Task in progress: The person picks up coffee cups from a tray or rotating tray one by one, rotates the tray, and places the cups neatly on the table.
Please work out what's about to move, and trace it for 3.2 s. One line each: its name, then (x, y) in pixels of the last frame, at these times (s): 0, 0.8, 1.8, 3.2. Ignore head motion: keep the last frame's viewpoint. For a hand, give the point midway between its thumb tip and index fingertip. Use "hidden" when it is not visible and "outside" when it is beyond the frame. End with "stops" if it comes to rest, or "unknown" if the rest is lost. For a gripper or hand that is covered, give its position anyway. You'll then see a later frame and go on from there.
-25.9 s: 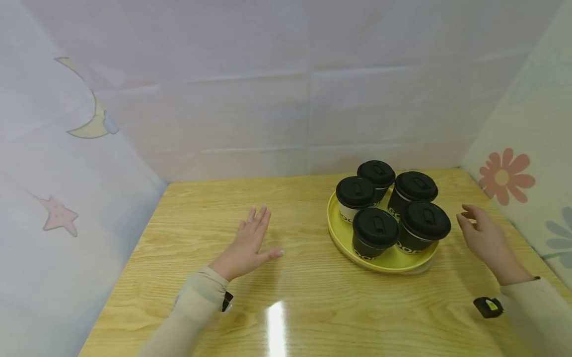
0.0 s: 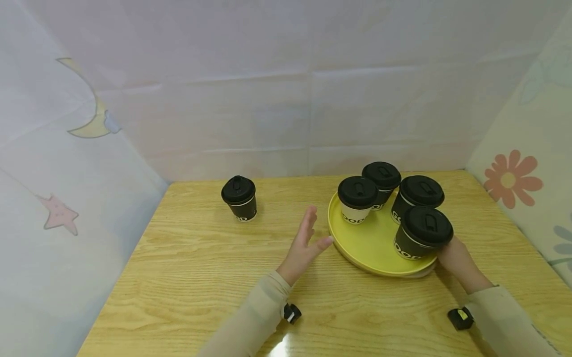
left hand: (327, 219) (339, 221) unknown

